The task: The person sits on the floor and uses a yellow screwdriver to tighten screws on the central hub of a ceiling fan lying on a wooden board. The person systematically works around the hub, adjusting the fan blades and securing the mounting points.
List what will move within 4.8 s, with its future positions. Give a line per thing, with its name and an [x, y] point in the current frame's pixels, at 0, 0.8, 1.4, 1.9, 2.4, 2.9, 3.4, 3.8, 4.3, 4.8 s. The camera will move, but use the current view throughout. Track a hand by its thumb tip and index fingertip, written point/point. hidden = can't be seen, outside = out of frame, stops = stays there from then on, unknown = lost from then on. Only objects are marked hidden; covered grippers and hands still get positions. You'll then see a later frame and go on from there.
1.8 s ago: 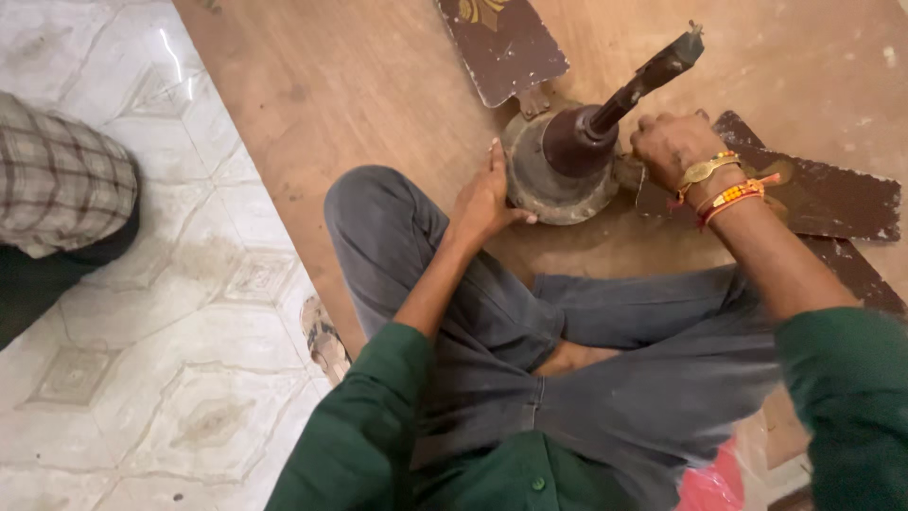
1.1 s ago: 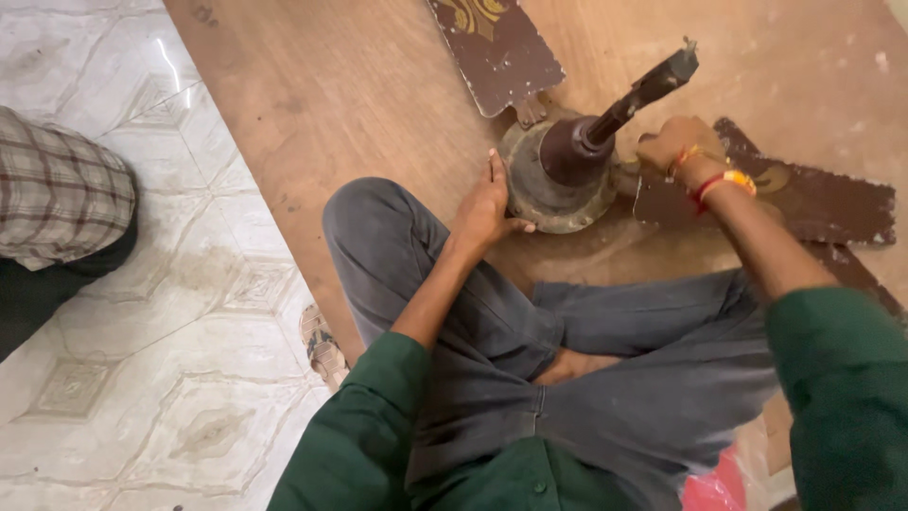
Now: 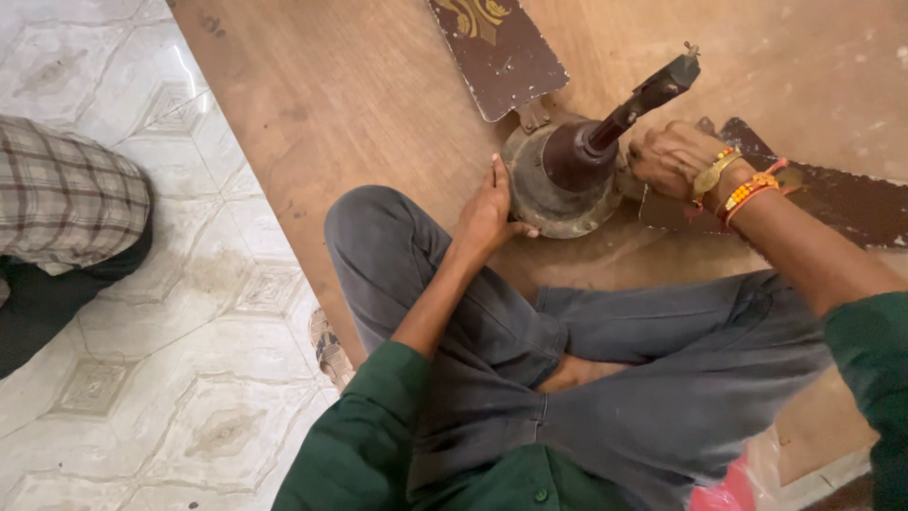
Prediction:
yellow screwdriver: hidden [651, 183] [617, 235] [628, 210] [639, 197] [640, 190] [644, 184] [644, 178] [620, 262] [601, 261]
left hand: [533, 237]/[491, 154] [531, 236]/[485, 158] [515, 197]/[511, 170] [540, 239]/[512, 238] [543, 243]/[528, 245] [550, 255]/[533, 255] [562, 267]/[541, 268] [566, 274]/[557, 273] [571, 268]/[554, 269] [308, 280]/[256, 293]
right hand: [635, 184]/[640, 183] [647, 190]/[657, 196] [590, 225]/[600, 236] [618, 205]/[617, 206] [629, 194]/[632, 193] [630, 190]/[631, 186] [633, 181]/[633, 179] [637, 174]/[637, 178] [610, 233]/[604, 244] [584, 241]/[590, 256]

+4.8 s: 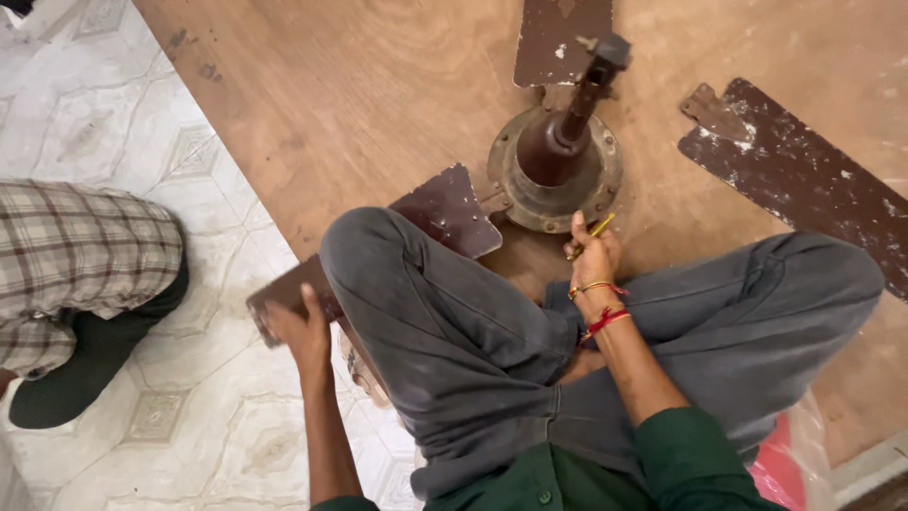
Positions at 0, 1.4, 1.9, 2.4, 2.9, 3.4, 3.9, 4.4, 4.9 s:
brown ceiling fan: [553, 163] [572, 103] [570, 96] [573, 93] stops
yellow screwdriver: [596, 231] [666, 157] [646, 121] [649, 119] [643, 114] [637, 109] [652, 101] [632, 118] [649, 109]
left hand: [308, 285]/[265, 304] [359, 245]/[321, 220] [512, 215]/[510, 154] [508, 216]/[500, 153] [489, 199]/[501, 152] [483, 197]/[499, 152] [490, 206]/[502, 156] [506, 211]/[529, 160] [510, 225]/[530, 167]
right hand: [576, 213]/[584, 228] [670, 165]/[682, 140] [654, 112]/[660, 109] [659, 107]/[665, 100] [659, 110]/[652, 103] [641, 112]/[639, 104] [650, 91]/[656, 71] [635, 108]/[633, 82] [666, 103]/[665, 76]

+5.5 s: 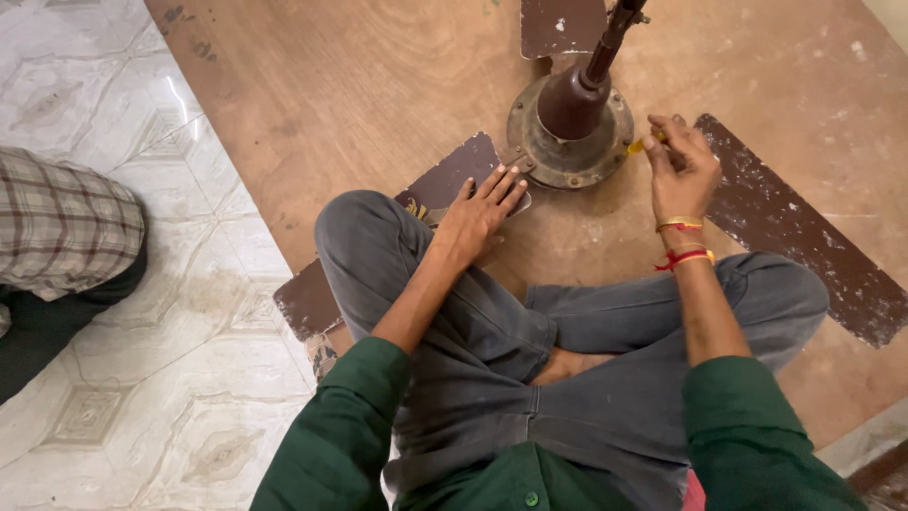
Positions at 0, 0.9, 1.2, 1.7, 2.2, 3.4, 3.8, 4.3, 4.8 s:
yellow screwdriver: [641, 145] [634, 145] [634, 144] [641, 140] [634, 136] [660, 127] [657, 124] stops
left hand: [498, 239]/[524, 180] [500, 239]/[526, 182] [500, 236]/[526, 180] [500, 235]/[525, 181] [500, 235]/[525, 180] [495, 215]/[523, 177] stops
right hand: [648, 141]/[656, 119] [640, 132]/[637, 109] [636, 131]/[644, 111] [644, 127]/[651, 105] [626, 133]/[637, 111] [668, 112]/[684, 97] [663, 104]/[683, 103] [655, 100]/[683, 112] [654, 99]/[683, 113]

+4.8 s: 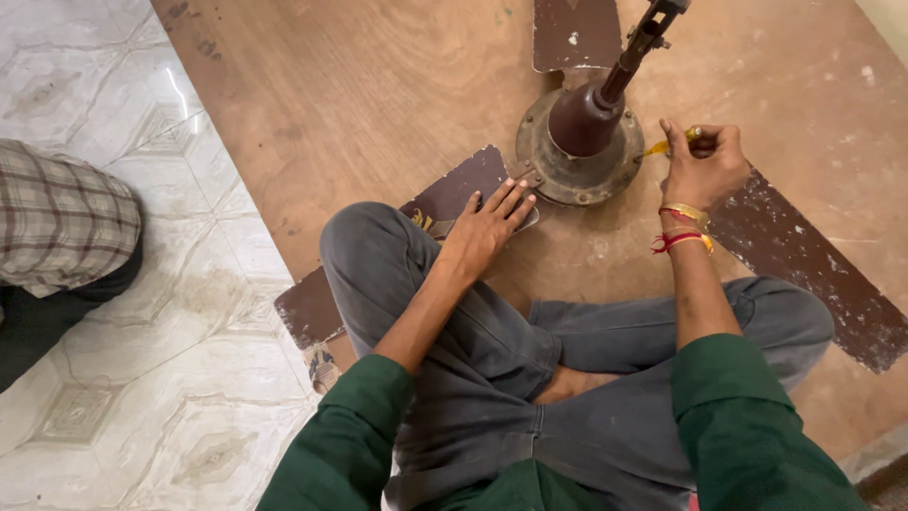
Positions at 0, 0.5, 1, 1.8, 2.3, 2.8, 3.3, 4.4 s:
right hand: [668, 121]/[698, 137] [663, 128]/[692, 145] [666, 125]/[694, 141] [655, 124]/[661, 110] [657, 132]/[665, 117] [649, 139]/[665, 113] [648, 138]/[659, 113] [699, 154]/[737, 116]

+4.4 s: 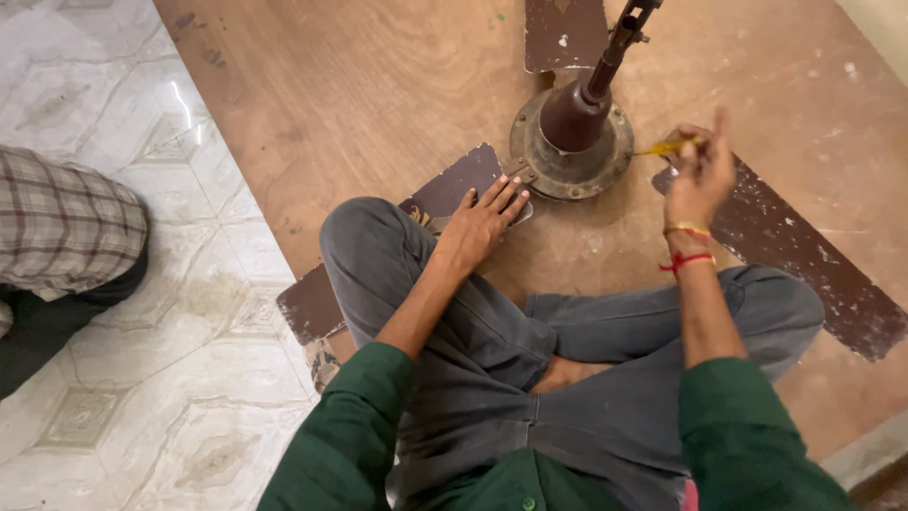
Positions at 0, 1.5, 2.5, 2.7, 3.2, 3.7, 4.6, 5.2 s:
yellow screwdriver: [667, 146] [642, 191] [637, 189] [633, 190] [632, 187] [632, 188] hidden hidden
right hand: [688, 147]/[722, 109] [620, 181]/[635, 175] [617, 180]/[629, 182] [622, 185]/[628, 174] [619, 179]/[624, 172] [618, 179]/[628, 179] [620, 187]/[634, 165] [624, 184]/[622, 174]

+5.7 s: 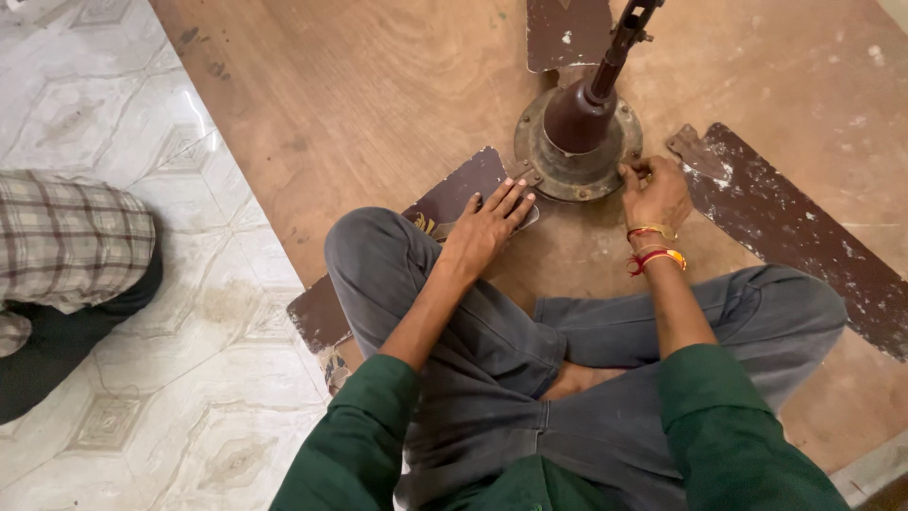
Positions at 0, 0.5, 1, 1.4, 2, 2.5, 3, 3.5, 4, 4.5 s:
brown ceiling fan: [579, 135] [577, 134] [579, 134] [580, 138] [580, 139] [586, 138] [592, 139] [599, 134] stops
yellow screwdriver: hidden hidden [623, 238] [614, 245] [617, 239] [602, 234] [599, 241] [583, 288] [581, 294] [591, 296]
left hand: [502, 224]/[529, 192] [502, 224]/[529, 192] [502, 225]/[530, 193] [502, 226]/[529, 194] [502, 227]/[530, 195] [507, 227]/[535, 196] [522, 243]/[545, 195] [564, 242]/[573, 227] stops
right hand: [623, 167]/[636, 168] [633, 171]/[635, 165] [629, 185]/[633, 181] [626, 187]/[625, 183] [625, 182]/[625, 190] [625, 190]/[627, 192] [626, 196]/[621, 204] [584, 241]/[574, 248] [584, 243]/[570, 249] [580, 247]/[573, 234]

